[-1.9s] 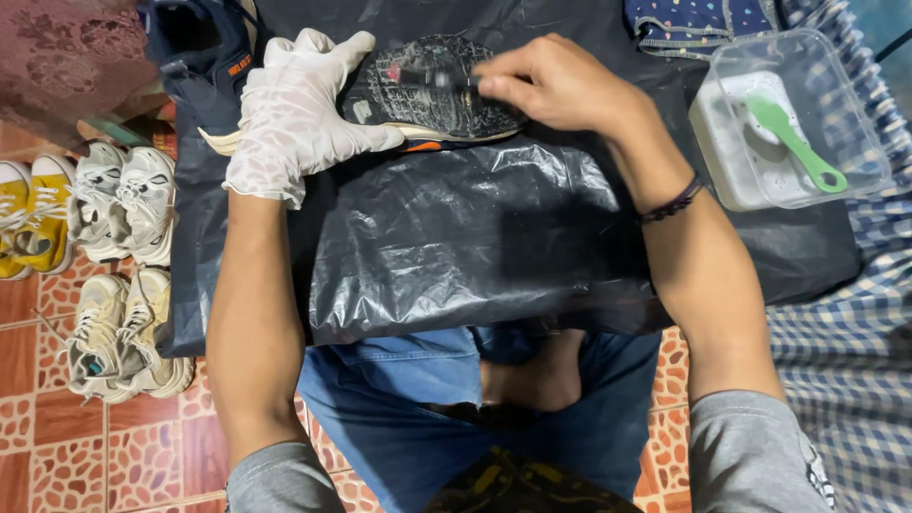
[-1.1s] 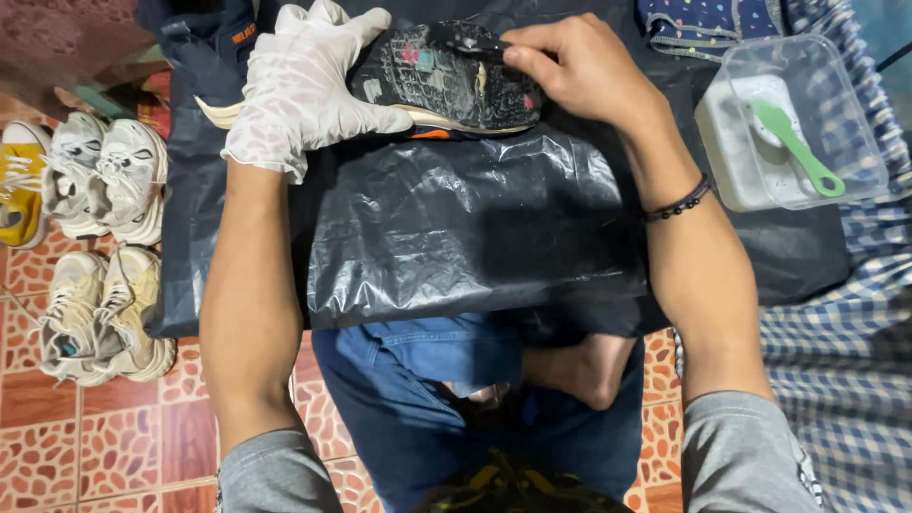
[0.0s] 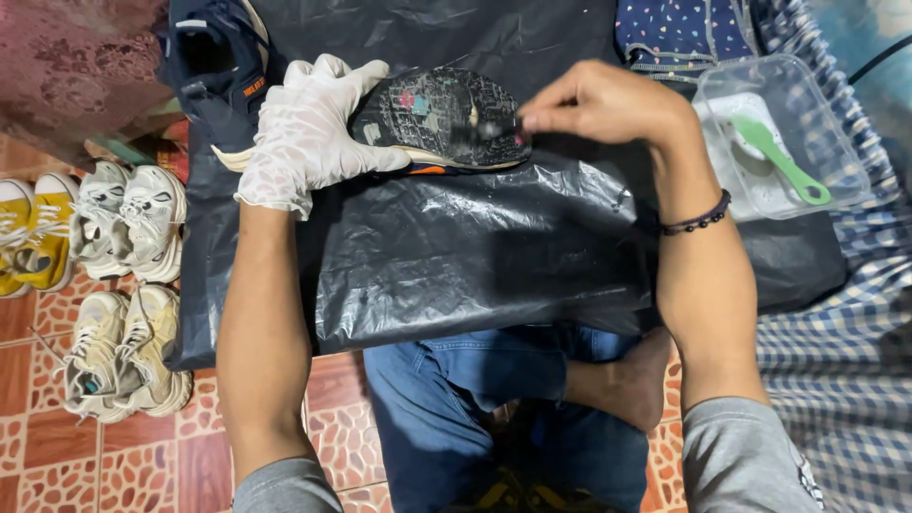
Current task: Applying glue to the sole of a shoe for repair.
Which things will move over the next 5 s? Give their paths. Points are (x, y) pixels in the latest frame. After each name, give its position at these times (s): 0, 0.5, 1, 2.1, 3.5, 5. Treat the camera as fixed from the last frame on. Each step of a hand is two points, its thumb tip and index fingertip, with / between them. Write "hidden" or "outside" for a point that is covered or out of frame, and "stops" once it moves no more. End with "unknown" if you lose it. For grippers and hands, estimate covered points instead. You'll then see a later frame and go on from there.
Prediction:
small black brush: (499, 128) (501, 103) (494, 87) (478, 111) (481, 138) (500, 109)
right hand: (527, 126)/(521, 133) (527, 107)/(521, 99) (516, 94)/(509, 86) (512, 114)/(509, 123) (516, 142)/(501, 131) (527, 111)/(523, 108)

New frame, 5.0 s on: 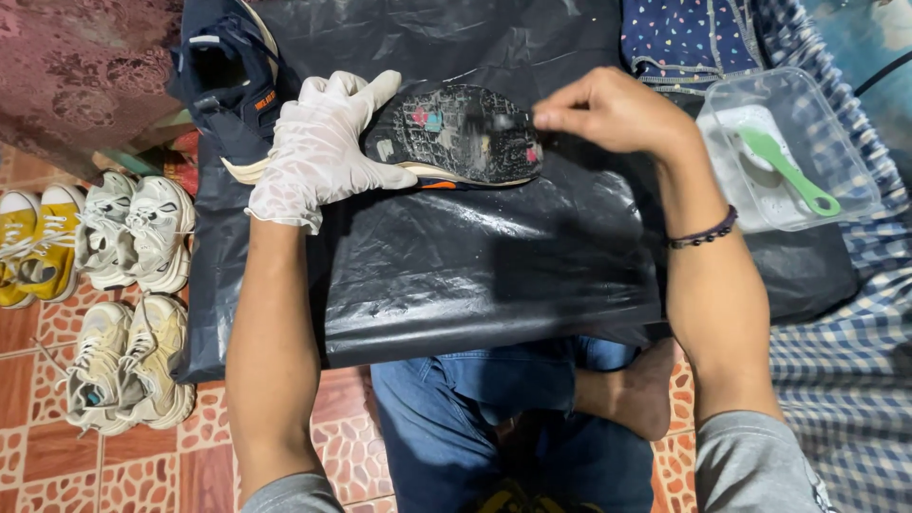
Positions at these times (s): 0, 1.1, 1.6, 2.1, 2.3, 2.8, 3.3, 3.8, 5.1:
sneaker with worn black sole: (432, 135) (430, 137) (429, 138) (430, 139) (433, 138) (433, 134) (432, 134) (432, 133) (457, 107)
small black brush: (510, 121) (476, 155) (453, 133) (464, 136) (503, 109) (499, 87) (497, 87) (463, 98) (452, 121)
left hand: (423, 187)/(400, 79) (419, 183)/(397, 78) (417, 185)/(395, 77) (416, 186)/(397, 80) (418, 184)/(399, 81) (419, 182)/(398, 81) (418, 182)/(399, 84) (425, 178)/(393, 80) (461, 148)/(378, 66)
right hand: (538, 124)/(533, 120) (512, 162)/(500, 150) (481, 141)/(471, 127) (500, 143)/(491, 139) (530, 113)/(523, 104) (526, 98)/(524, 87) (520, 96)/(518, 87) (486, 112)/(484, 96) (481, 150)/(466, 110)

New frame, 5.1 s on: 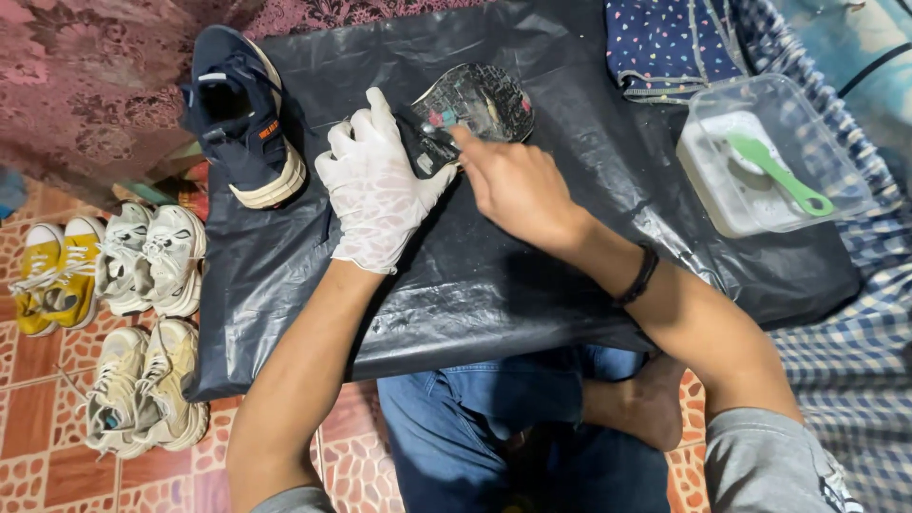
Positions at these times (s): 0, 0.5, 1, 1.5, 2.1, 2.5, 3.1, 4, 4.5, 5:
sneaker with worn black sole: (445, 125) (444, 123) (441, 123) (437, 121) (435, 120) (433, 118) (424, 116) stops
small black brush: (440, 138) (445, 141) (500, 104) (507, 105) (467, 143) (479, 134) (503, 133) (447, 145) (453, 130) (486, 113)
left hand: (451, 163)/(368, 91) (451, 165)/(366, 91) (455, 168)/(364, 90) (458, 165)/(361, 89) (455, 159)/(358, 90) (453, 162)/(357, 95) (445, 158)/(348, 100) (439, 156)/(346, 87) (412, 216)/(372, 87) (405, 204)/(365, 89)
right hand: (469, 164)/(453, 128) (470, 162)/(457, 130) (518, 125)/(520, 109) (517, 138)/(518, 109) (494, 184)/(480, 144) (512, 195)/(489, 141) (537, 172)/(532, 134) (485, 190)/(464, 145) (483, 180)/(466, 138) (505, 139)/(506, 119)

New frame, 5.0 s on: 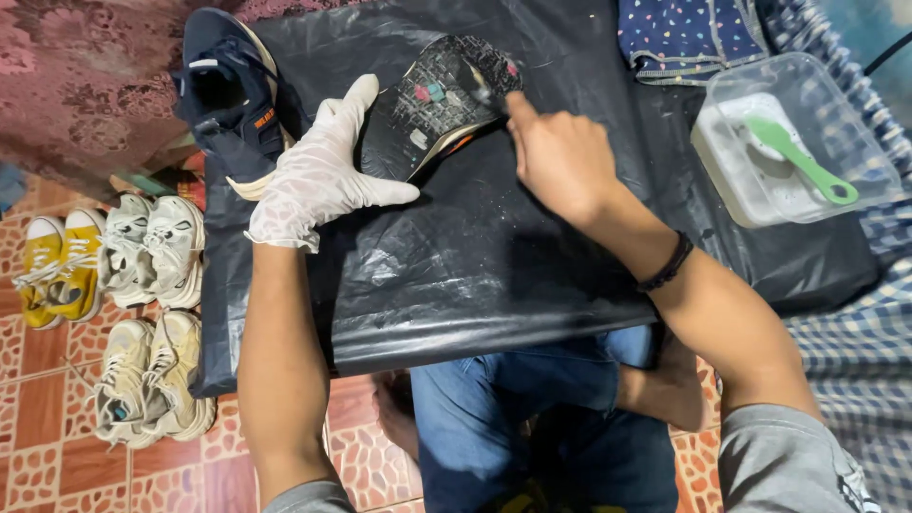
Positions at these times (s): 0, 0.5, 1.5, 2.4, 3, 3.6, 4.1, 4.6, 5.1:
small black brush: (494, 100) (488, 115) (457, 93) (440, 106) (439, 117) (452, 120) (435, 117) (420, 134) (439, 102)
left hand: (412, 197)/(369, 76) (411, 192)/(373, 80) (407, 200)/(371, 82) (409, 196)/(373, 78) (406, 197)/(370, 83) (410, 202)/(372, 84) (412, 204)/(366, 87) (416, 197)/(367, 90) (422, 205)/(375, 94)
right hand: (514, 127)/(516, 106) (523, 138)/(512, 122) (476, 119)/(466, 82) (466, 140)/(447, 98) (465, 148)/(453, 118) (474, 148)/(461, 115) (490, 167)/(451, 110) (450, 158)/(437, 137) (461, 132)/(458, 105)

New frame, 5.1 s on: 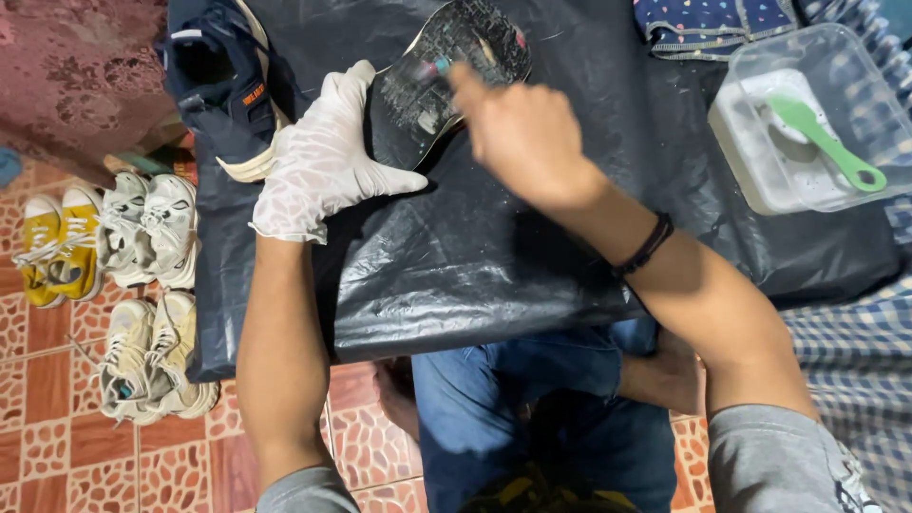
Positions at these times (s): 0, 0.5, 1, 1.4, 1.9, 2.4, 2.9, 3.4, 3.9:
sneaker with worn black sole: (440, 84) (441, 83) (433, 78) (431, 76) (432, 72) (428, 73) stops
small black brush: (440, 74) (471, 56) (448, 111) (471, 91) (445, 114) (473, 109) (462, 108) (444, 127) (435, 112)
left hand: (422, 187)/(371, 64) (423, 187)/(372, 60) (416, 171)/(356, 50) (418, 168)/(358, 52) (417, 164)/(360, 50) (415, 163)/(358, 55) (416, 159)/(348, 49) stops
right hand: (464, 108)/(460, 77) (488, 95)/(481, 55) (489, 142)/(472, 109) (503, 119)/(497, 96) (485, 139)/(470, 109) (503, 137)/(502, 109) (491, 136)/(482, 107) (478, 142)/(456, 116) (478, 134)/(458, 107)

